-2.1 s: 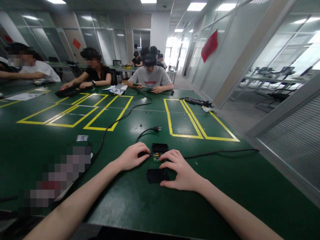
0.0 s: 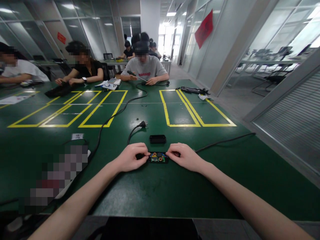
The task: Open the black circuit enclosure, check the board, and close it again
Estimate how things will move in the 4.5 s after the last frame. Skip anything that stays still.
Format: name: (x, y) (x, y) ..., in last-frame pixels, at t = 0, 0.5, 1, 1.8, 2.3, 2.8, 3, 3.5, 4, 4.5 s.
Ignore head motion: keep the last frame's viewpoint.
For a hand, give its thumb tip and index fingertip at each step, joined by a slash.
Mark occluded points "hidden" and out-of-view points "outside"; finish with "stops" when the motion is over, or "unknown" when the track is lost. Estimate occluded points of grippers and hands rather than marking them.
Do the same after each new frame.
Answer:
black enclosure lid half: (158, 139) (158, 139) (158, 144) (158, 147) (159, 148) (158, 150) (158, 154) (159, 156) stops
left hand: (148, 156)/(147, 161) (149, 155)/(151, 157) (151, 165)/(154, 148) (151, 164)/(155, 140) (151, 164)/(155, 140) (152, 162)/(153, 150) (152, 161)/(153, 154) (153, 161)/(153, 155) (156, 161)/(161, 153) (159, 160)/(162, 153)
right hand: (165, 154)/(171, 159) (167, 151)/(169, 154) (167, 147)/(163, 149) (166, 148)/(163, 145) (167, 148)/(164, 145) (166, 153)/(165, 150) (168, 158)/(167, 155) (165, 164)/(166, 158) (164, 162)/(166, 158) (162, 158)/(163, 155)

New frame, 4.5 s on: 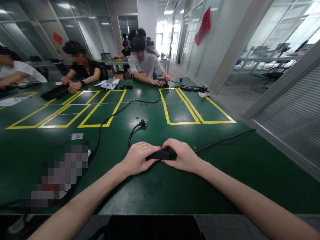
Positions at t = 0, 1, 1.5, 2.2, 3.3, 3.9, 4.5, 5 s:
circuit board with attached black power cord: hidden hidden hidden hidden hidden (216, 122) (211, 124) (206, 125)
black enclosure base half: (161, 158) (159, 155) (161, 158) (162, 160) (214, 124) (216, 126) (215, 126) (200, 130)
black enclosure lid half: (161, 154) (159, 151) (161, 153) (163, 155) (213, 121) (219, 118) (217, 121) (204, 122)
left hand: (159, 158)/(163, 151) (159, 158)/(156, 152) (161, 160)/(159, 150) (161, 161)/(162, 151) (157, 156)/(162, 150) (156, 155)/(160, 152) stops
right hand: (163, 156)/(164, 153) (161, 157)/(160, 151) (161, 159)/(158, 152) (161, 160)/(166, 155) (210, 122)/(215, 120) (219, 120)/(222, 115) (219, 119)/(221, 120) (202, 127)/(204, 125)

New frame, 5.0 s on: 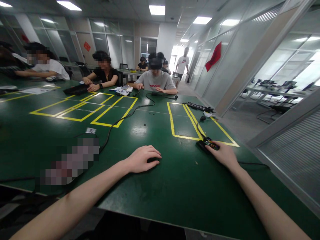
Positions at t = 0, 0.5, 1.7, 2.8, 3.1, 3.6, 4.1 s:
circuit board with attached black power cord: (210, 143) (167, 162) (164, 161) (163, 157) (165, 152) (163, 165) (162, 159)
black enclosure base half: (204, 147) (165, 167) (169, 170) (169, 170) (169, 170) (169, 170) (164, 160)
black enclosure lid half: (208, 140) (156, 162) (162, 150) stops
left hand: (159, 163)/(162, 161) (162, 171)/(164, 159) (160, 169)/(164, 157) (156, 156)/(160, 154) (155, 150)/(157, 151) (154, 164)/(155, 166) (154, 156)/(154, 159)
right hand: (205, 145)/(208, 143) (163, 165)/(160, 158) (162, 163)/(160, 159) (167, 158)/(165, 151) (174, 153)/(175, 156) (171, 165)/(172, 167) (172, 158)/(171, 161)

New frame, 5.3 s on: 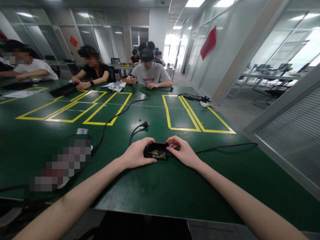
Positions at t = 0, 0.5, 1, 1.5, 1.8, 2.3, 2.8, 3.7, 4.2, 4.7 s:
black enclosure lid half: (159, 147) (160, 146) (160, 146) (161, 154) (160, 152) (159, 152) (162, 157) (159, 152) (161, 154) (164, 155)
left hand: (155, 161)/(156, 143) (155, 161)/(159, 141) (155, 161)/(159, 143) (156, 159)/(159, 153) (157, 155)/(160, 151) (158, 158)/(157, 152) (160, 161)/(160, 154) (158, 154)/(158, 151) (161, 162)/(159, 152) (162, 163)/(163, 150)
right hand: (167, 148)/(165, 144) (168, 148)/(165, 144) (167, 148)/(165, 146) (166, 161)/(163, 153) (162, 159)/(159, 151) (160, 157)/(160, 151) (160, 163)/(160, 155) (165, 158)/(157, 150) (161, 156)/(161, 155) (163, 151)/(162, 152)

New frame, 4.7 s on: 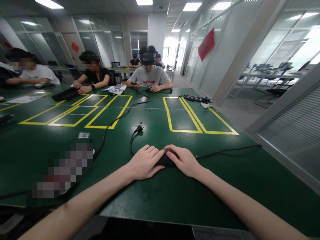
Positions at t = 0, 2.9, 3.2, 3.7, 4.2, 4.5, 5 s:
circuit board with attached black power cord: hidden (204, 133) (166, 155) (158, 161) (157, 159) (158, 158) (158, 154)
black enclosure base half: (166, 163) (202, 136) (191, 146) (159, 174) (159, 174) (162, 174) (159, 163)
black enclosure lid half: (166, 158) (207, 130) (161, 149) (157, 147) (157, 144) stops
left hand: (164, 167)/(165, 153) (157, 158)/(160, 153) (161, 167)/(162, 152) (157, 172)/(159, 152) (153, 158)/(154, 156) (150, 158)/(151, 158) (149, 153)/(151, 153)
right hand: (165, 154)/(164, 154) (199, 135)/(201, 134) (166, 160)/(163, 154) (160, 166)/(155, 155) (162, 160)/(159, 154) (167, 176)/(163, 164) (164, 170)/(161, 158)

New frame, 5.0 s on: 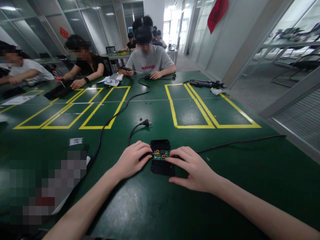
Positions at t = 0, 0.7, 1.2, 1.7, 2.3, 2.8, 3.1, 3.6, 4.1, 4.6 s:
circuit board with attached black power cord: (161, 155) (162, 154) (163, 167) (163, 163) (162, 164) (162, 157) (162, 158) (162, 157) (163, 160) (163, 160)
black enclosure base half: (163, 168) (164, 170) (164, 170) (163, 166) (162, 167) (162, 160) (163, 161) (162, 160) (163, 164) (163, 164)
left hand: (151, 156)/(153, 154) (150, 155)/(153, 154) (149, 167)/(153, 168) (150, 162)/(154, 163) (152, 162)/(154, 166) (150, 156)/(153, 158) (149, 156)/(153, 158) (150, 156)/(153, 155) (156, 167)/(158, 142) (156, 166)/(160, 141)
right hand: (170, 175)/(165, 161) (179, 154)/(174, 153) (180, 165)/(175, 165) (178, 163)/(172, 163) (171, 170)/(173, 165) (175, 160)/(170, 160) (177, 158)/(171, 161) (175, 157)/(171, 156) (175, 151)/(169, 151) (174, 151)/(170, 153)

